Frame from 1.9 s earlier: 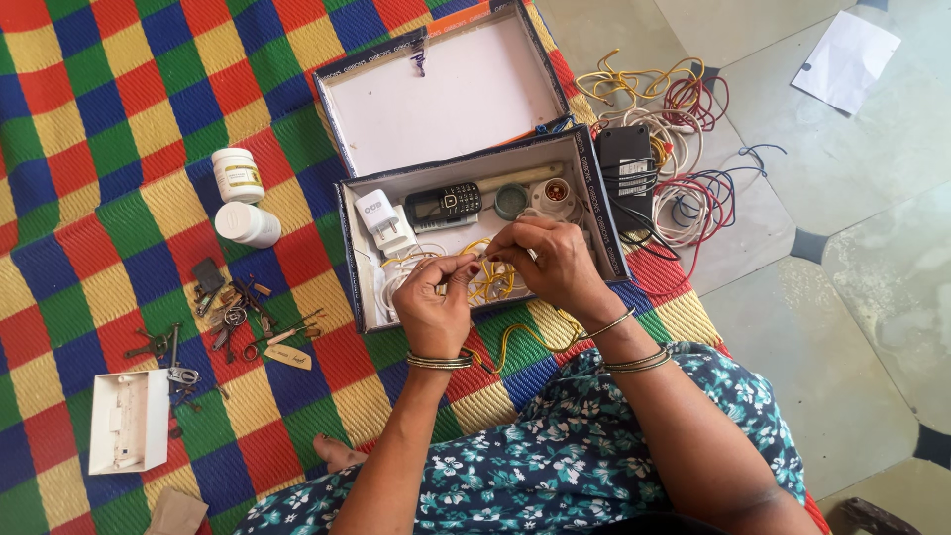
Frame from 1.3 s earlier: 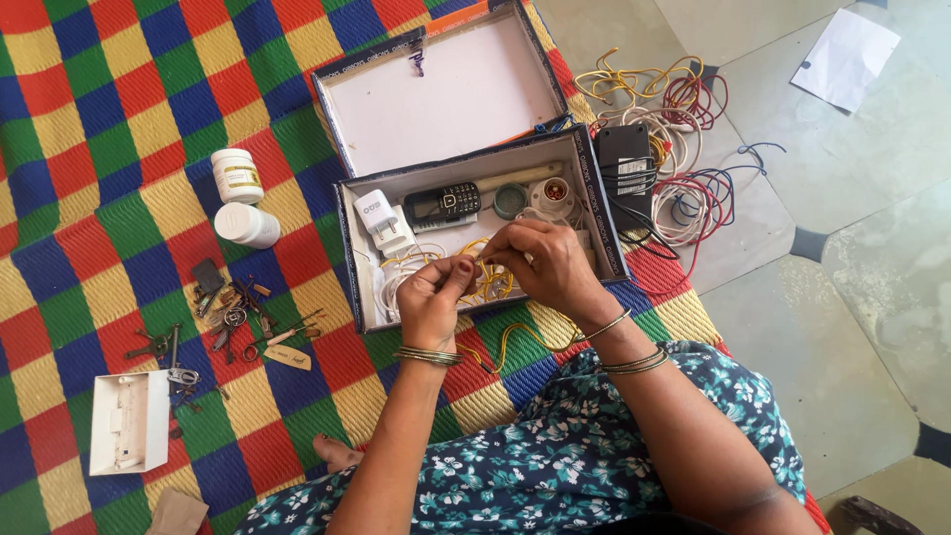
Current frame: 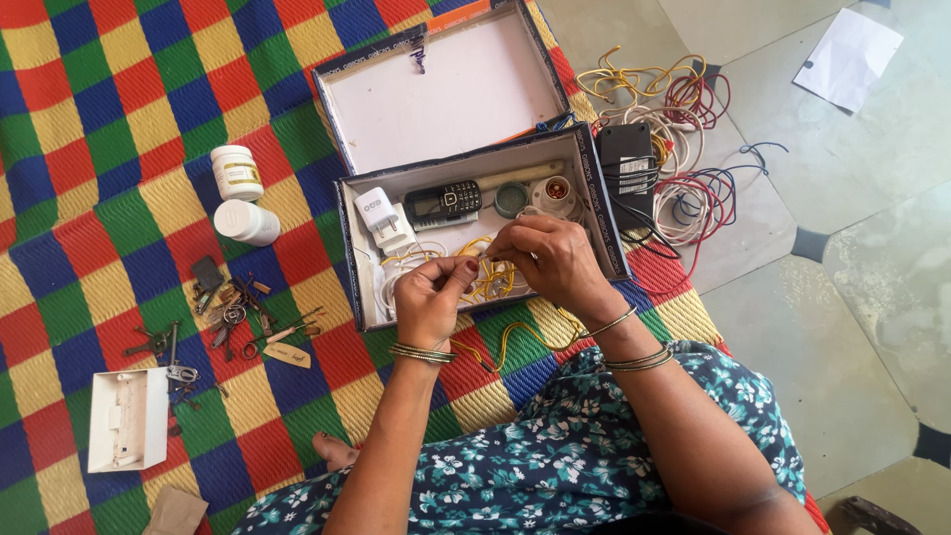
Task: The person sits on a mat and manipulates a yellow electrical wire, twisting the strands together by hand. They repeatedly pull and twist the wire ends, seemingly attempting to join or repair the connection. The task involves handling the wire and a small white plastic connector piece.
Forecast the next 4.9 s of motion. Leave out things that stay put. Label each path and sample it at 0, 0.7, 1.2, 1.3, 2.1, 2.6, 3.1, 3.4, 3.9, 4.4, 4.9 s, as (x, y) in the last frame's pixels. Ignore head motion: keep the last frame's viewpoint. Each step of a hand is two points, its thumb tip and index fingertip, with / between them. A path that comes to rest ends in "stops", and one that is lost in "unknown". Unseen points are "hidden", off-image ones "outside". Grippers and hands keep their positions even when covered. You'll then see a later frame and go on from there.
yellow wire with black tape: (516, 328) (516, 328) (516, 328) (516, 328) (516, 319) (464, 169) (478, 254) (465, 262) (471, 254) (498, 206) (512, 210)
coiled white cable: (483, 259) (486, 258) (527, 250) (513, 244) (533, 241) stops
left hand: (473, 265)/(474, 264) (479, 259)/(477, 254) (454, 280)/(436, 270) (454, 288)/(441, 272) (371, 247)/(370, 226) (329, 254)/(272, 224) (413, 251)/(404, 213) (440, 256)/(428, 216) (434, 255)/(430, 228) (453, 251)/(436, 212) (473, 286)/(500, 269)
right hand: (498, 249)/(498, 249) (497, 250)/(491, 239) (523, 223)/(522, 196) (518, 244)/(518, 230) (663, 152)/(662, 132) (667, 152)/(692, 113) (565, 188)/(561, 164) (522, 267)/(521, 246) (537, 227)/(533, 215) (548, 204)/(542, 195) (538, 202)/(539, 186)

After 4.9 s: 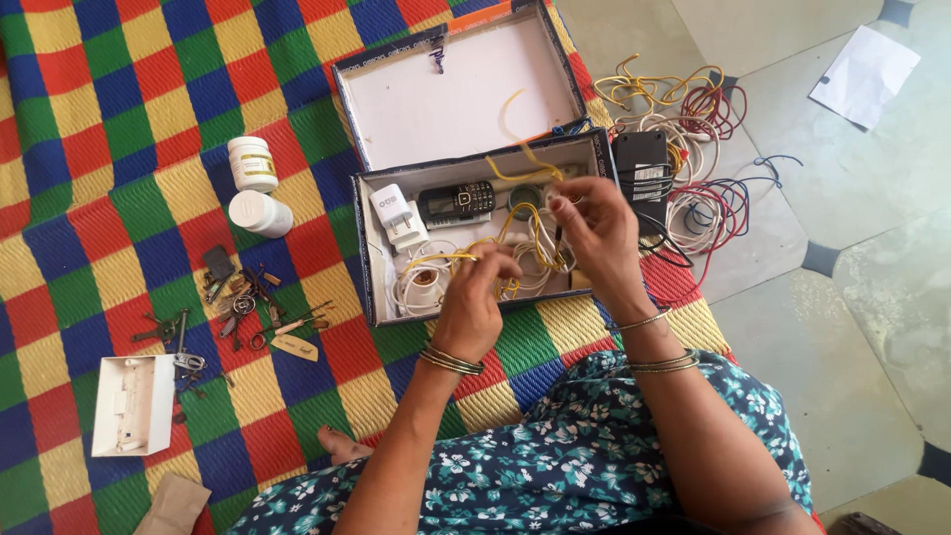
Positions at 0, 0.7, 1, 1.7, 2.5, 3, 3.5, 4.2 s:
yellow wire with black tape: (528, 211) (490, 239) (455, 265) (478, 278) (526, 243) (515, 250) (541, 252) (512, 264)
left hand: (484, 286)/(511, 270) (497, 265)/(484, 246) (481, 259)/(474, 242) (505, 277)/(494, 261) (533, 287)/(530, 287) (525, 278)/(523, 273) (525, 280)/(530, 301) (516, 289)/(525, 277)
right hand: (553, 204)/(554, 189) (550, 208)/(536, 222) (570, 198)/(563, 206) (505, 251)/(502, 256) (539, 223)/(539, 231) (535, 241)/(515, 214) (571, 208)/(560, 204) (531, 226)/(524, 231)

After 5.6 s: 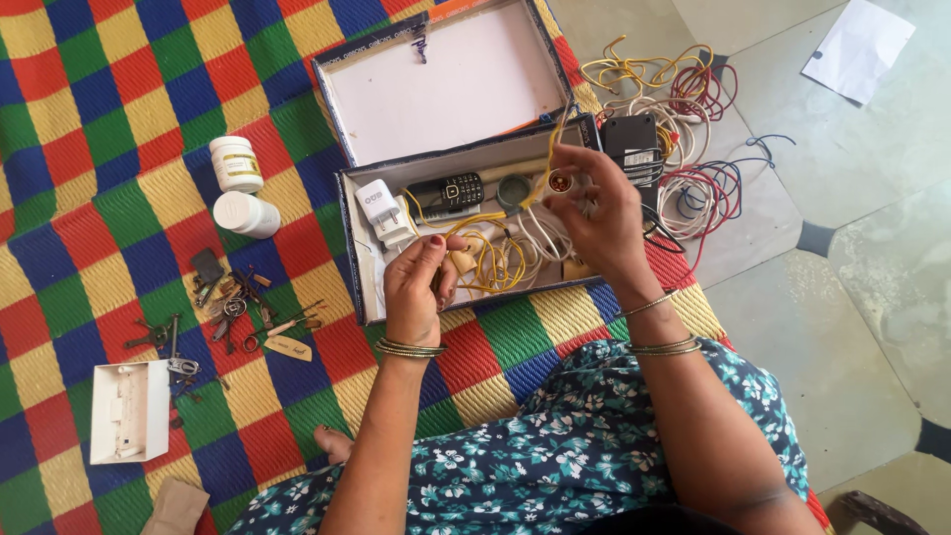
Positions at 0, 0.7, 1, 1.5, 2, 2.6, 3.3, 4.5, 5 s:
yellow wire with black tape: (483, 226) (497, 268) (482, 276) (486, 281) (482, 285) (478, 287) (464, 286) (479, 279) (459, 285)
left hand: (434, 239)/(461, 248) (472, 268)/(488, 230) (497, 277)/(495, 244) (470, 255)/(477, 255) (488, 269)/(489, 242) (481, 276)/(491, 244) (480, 266)/(484, 253) (498, 269)/(497, 258) (464, 252)/(462, 242)
right hand: (544, 199)/(557, 152) (525, 216)/(522, 208) (492, 262)/(479, 252) (497, 249)/(474, 235) (512, 228)/(509, 214) (532, 208)/(534, 207) (519, 230)/(515, 222) (509, 229)/(503, 213) (489, 275)/(490, 271)

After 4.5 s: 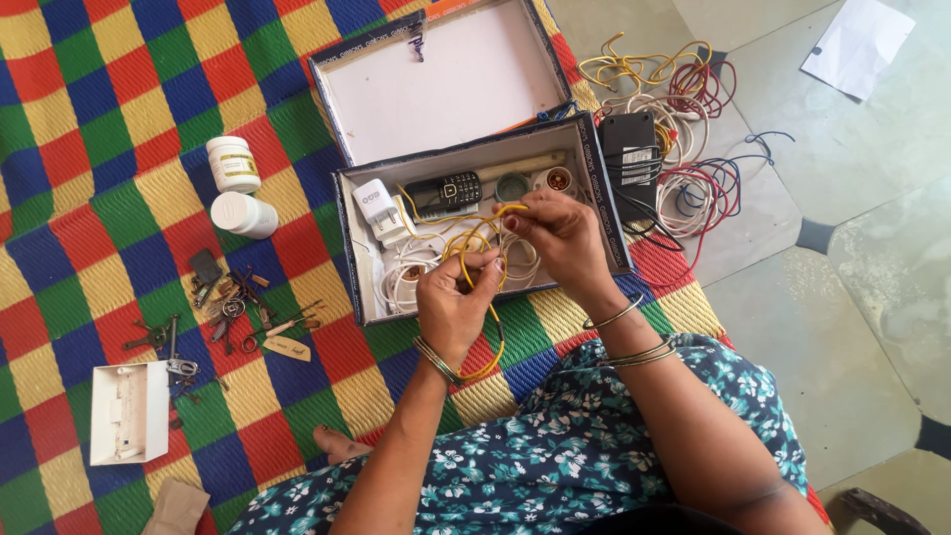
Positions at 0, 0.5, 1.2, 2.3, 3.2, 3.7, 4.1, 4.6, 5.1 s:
yellow wire with black tape: (478, 275) (458, 281) (473, 280) (480, 283) (474, 287) stops
left hand: (497, 264)/(496, 254) (463, 248)/(461, 237) (486, 257)/(467, 225) (496, 264)/(493, 260) (488, 261)/(490, 252) (481, 256)/(489, 256) (473, 255)/(479, 262) (486, 261)/(491, 266) (484, 264)/(486, 270)
right hand: (508, 224)/(502, 208) (488, 271)/(490, 266) (491, 241)/(482, 227) (502, 243)/(503, 235) (502, 251)/(491, 244) (501, 253)/(507, 250) (489, 268)/(477, 224) (502, 259)/(486, 244) (502, 260)/(493, 252)

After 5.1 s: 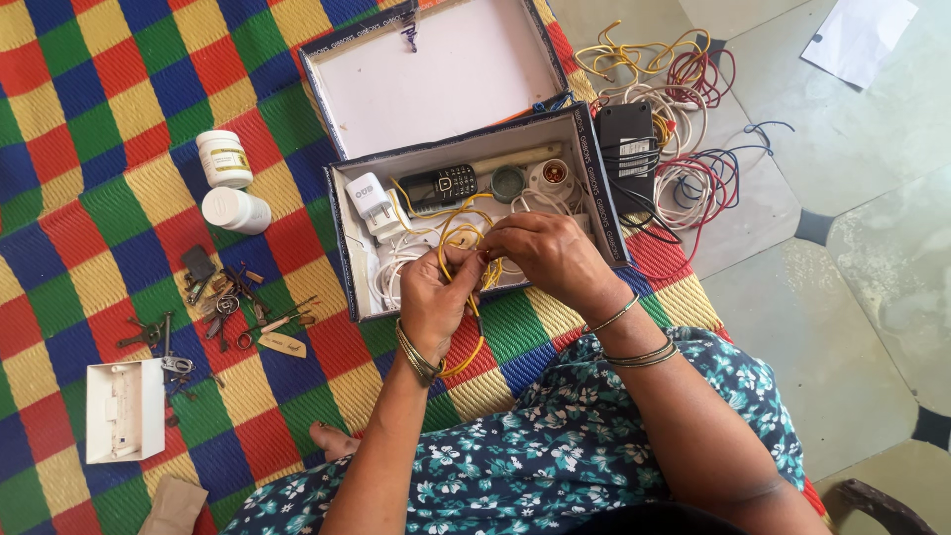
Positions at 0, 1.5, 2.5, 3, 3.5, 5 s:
left hand: (480, 258)/(482, 264) (481, 256)/(495, 255) (470, 254)/(482, 248) (488, 252)/(498, 253) (483, 265)/(492, 272) (465, 256)/(469, 253)
right hand: (498, 254)/(488, 245) (494, 237)/(500, 237) (490, 236)/(484, 213) (493, 228)/(490, 233) (490, 267)/(471, 245) (492, 246)/(490, 208)

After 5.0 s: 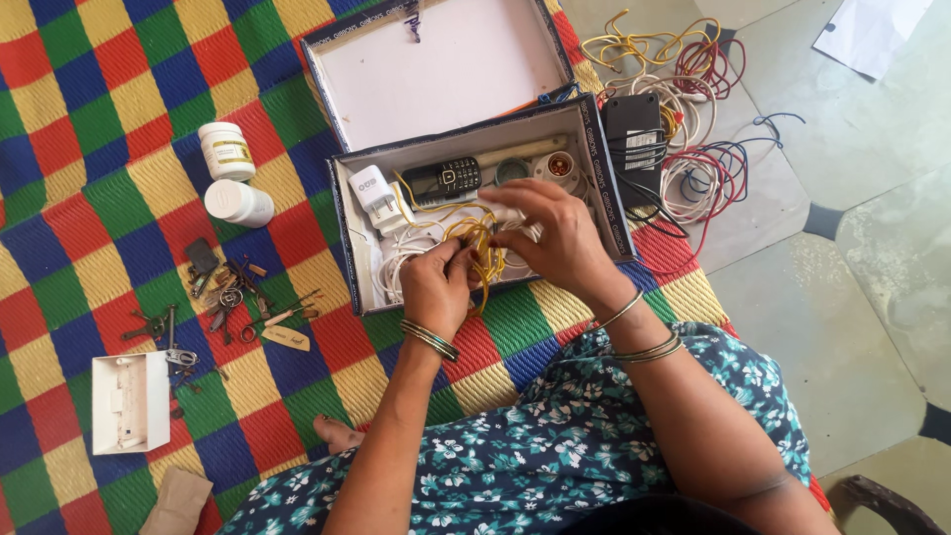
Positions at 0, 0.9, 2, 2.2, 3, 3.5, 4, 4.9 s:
yellow wire with black tape: (478, 260) (494, 237) (470, 237) (459, 236) (384, 226) (467, 235) (453, 227) (503, 255)
left hand: (468, 250)/(472, 247) (492, 251)/(482, 223) (493, 255)/(478, 228) (469, 248)/(464, 226) (390, 232)/(384, 216) (455, 251)/(451, 221) (448, 242)/(468, 236) (521, 289)/(498, 283)
right hand: (495, 239)/(492, 201) (514, 203)/(507, 196) (489, 225)/(473, 225) (478, 232)/(460, 217) (472, 272)/(467, 264) (492, 218)/(493, 222) (471, 267)/(450, 248) (526, 203)/(532, 190)

